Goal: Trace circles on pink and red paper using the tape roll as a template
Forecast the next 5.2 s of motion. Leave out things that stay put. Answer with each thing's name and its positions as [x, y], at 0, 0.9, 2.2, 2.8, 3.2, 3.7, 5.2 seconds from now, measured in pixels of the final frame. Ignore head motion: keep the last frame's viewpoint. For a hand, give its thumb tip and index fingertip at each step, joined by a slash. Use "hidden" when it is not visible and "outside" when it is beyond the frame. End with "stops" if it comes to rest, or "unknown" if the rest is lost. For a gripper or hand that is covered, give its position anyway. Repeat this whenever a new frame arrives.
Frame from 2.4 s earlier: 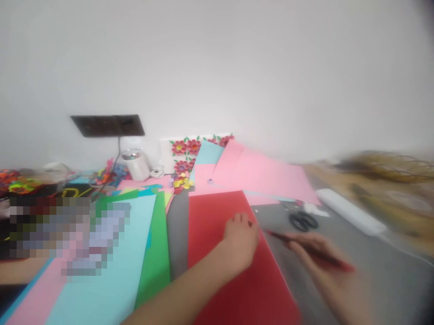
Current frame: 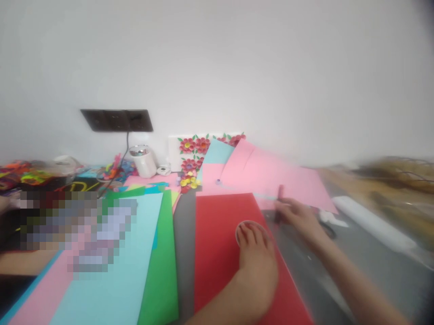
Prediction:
tape roll: [254, 238] [254, 272] [222, 268] [217, 267] stops
red and black pen: [279, 206] [282, 240] [264, 246] [261, 240] [241, 221] [240, 223] [270, 243]
red paper sheet: [237, 258] [233, 270] [236, 240] stops
pink paper sheet: hidden [293, 297] [245, 316] [243, 320] stops
left hand: [267, 258]/[262, 232] outside/[268, 321] [212, 291]/[221, 292] [218, 290]/[216, 261] [227, 294]/[224, 269] [227, 294]/[225, 263] [224, 292]/[229, 253]
right hand: [273, 201]/[276, 205] [279, 232]/[278, 244] [261, 241]/[258, 244] [257, 236]/[257, 239] [235, 217]/[238, 221] [234, 220]/[239, 223] [262, 238]/[268, 241]

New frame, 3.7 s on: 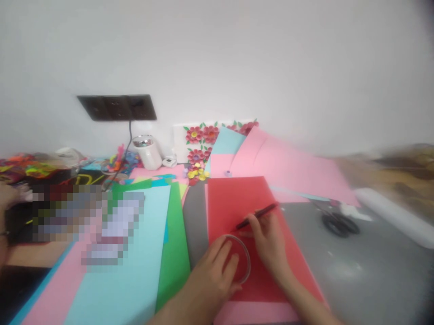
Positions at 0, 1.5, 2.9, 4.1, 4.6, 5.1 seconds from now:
red and black pen: [256, 217] [289, 238] outside outside outside [237, 260]
left hand: [243, 288]/[239, 257] [238, 285]/[242, 246] [235, 279]/[240, 255] [236, 285]/[243, 255] [236, 286]/[242, 253] [237, 282]/[238, 257]
right hand: [249, 214]/[253, 216] [281, 233]/[286, 235] outside outside outside/[227, 316] unknown

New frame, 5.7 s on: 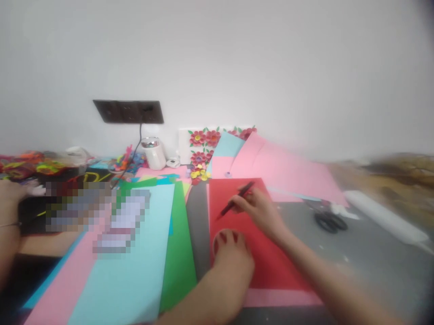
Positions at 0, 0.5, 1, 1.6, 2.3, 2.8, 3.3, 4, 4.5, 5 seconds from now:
tape roll: [229, 248] [230, 250] [231, 252] [229, 248] [234, 244] [269, 254] stops
red and black pen: [235, 200] [198, 238] [200, 220] [239, 205] [297, 220] [299, 219] [299, 219] [292, 210] [275, 208] [297, 214]
right hand: [233, 195]/[237, 193] [197, 247]/[198, 243] [198, 224]/[201, 223] [236, 203]/[240, 205] [295, 213]/[291, 221] [300, 214]/[290, 213] [300, 214]/[292, 216] [288, 204]/[289, 209] [269, 206]/[269, 206] [292, 211]/[295, 213]

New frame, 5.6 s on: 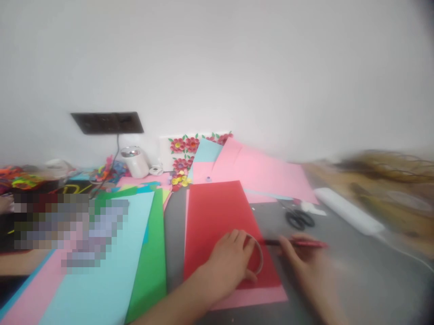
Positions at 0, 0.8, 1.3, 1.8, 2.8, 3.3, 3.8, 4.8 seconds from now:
red and black pen: [293, 243] [306, 282] [302, 317] outside [256, 317] [251, 312] [320, 298] [211, 229]
left hand: [258, 284]/[252, 246] [254, 276]/[252, 249] [251, 271]/[252, 250] [253, 276]/[252, 251] [254, 278]/[251, 249] [253, 275]/[251, 250] [251, 274]/[250, 257] [255, 292]/[252, 264]
right hand: [281, 238]/[292, 239] [286, 272]/[286, 262] [283, 298]/[278, 290] [263, 324]/[254, 321] unknown

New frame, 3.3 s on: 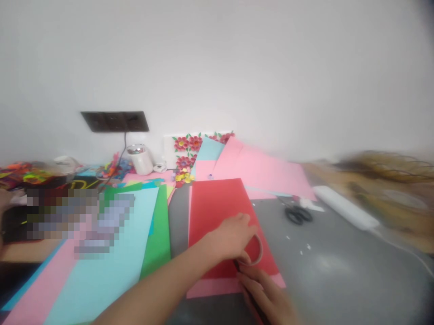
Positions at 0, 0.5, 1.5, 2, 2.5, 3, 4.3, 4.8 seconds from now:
tape roll: [247, 247] [247, 247] [244, 246] [244, 244] [245, 245] [242, 245] [207, 226] [208, 227]
red and black pen: [251, 294] [314, 279] [214, 221] [236, 201] [277, 222] [271, 229] hidden hidden
left hand: [252, 264]/[251, 241] [251, 263]/[250, 248] [255, 280]/[252, 256] [251, 267]/[249, 246] [248, 260]/[242, 259] [232, 258]/[237, 263] [200, 240]/[209, 237] [201, 241]/[208, 238]
right hand: [247, 298]/[234, 280] [297, 266]/[301, 257] [219, 226]/[214, 227] [232, 205]/[233, 203] [275, 232]/[275, 235] [263, 240]/[268, 240] unknown

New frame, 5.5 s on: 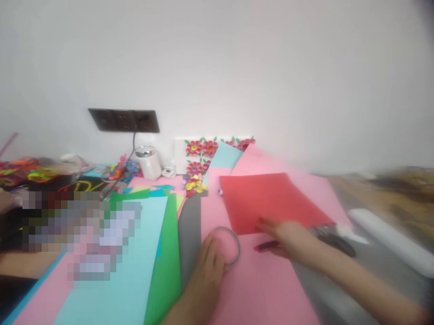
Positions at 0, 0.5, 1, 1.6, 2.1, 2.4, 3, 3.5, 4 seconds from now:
tape roll: [223, 247] [222, 247] [222, 248] [222, 248] [223, 248] [224, 248] [219, 253] [215, 255] [215, 249]
red and black pen: [269, 245] [268, 219] [269, 228] [271, 212] [300, 206] [276, 202] [254, 200] [266, 214] [323, 226]
red paper sheet: [268, 202] [270, 200] [271, 201] [275, 186] [282, 182] [291, 190] [295, 196] stops
pink paper sheet: [248, 262] [248, 262] [248, 262] [248, 262] [248, 262] [248, 262] [242, 260] [239, 267] [239, 261]
left hand: [218, 266]/[227, 258] [217, 265]/[225, 251] [219, 265]/[226, 255] [222, 268]/[230, 264] [221, 267]/[230, 259] [221, 268]/[231, 259] [217, 273]/[226, 263] [212, 274]/[222, 265] [214, 267]/[220, 256]
right hand: [265, 238]/[262, 235] [269, 218]/[270, 219] [265, 228]/[276, 229] [281, 208]/[272, 207] [295, 207]/[295, 205] [270, 200]/[271, 203] [252, 210]/[253, 209] [262, 220]/[258, 218] [316, 225]/[310, 219]

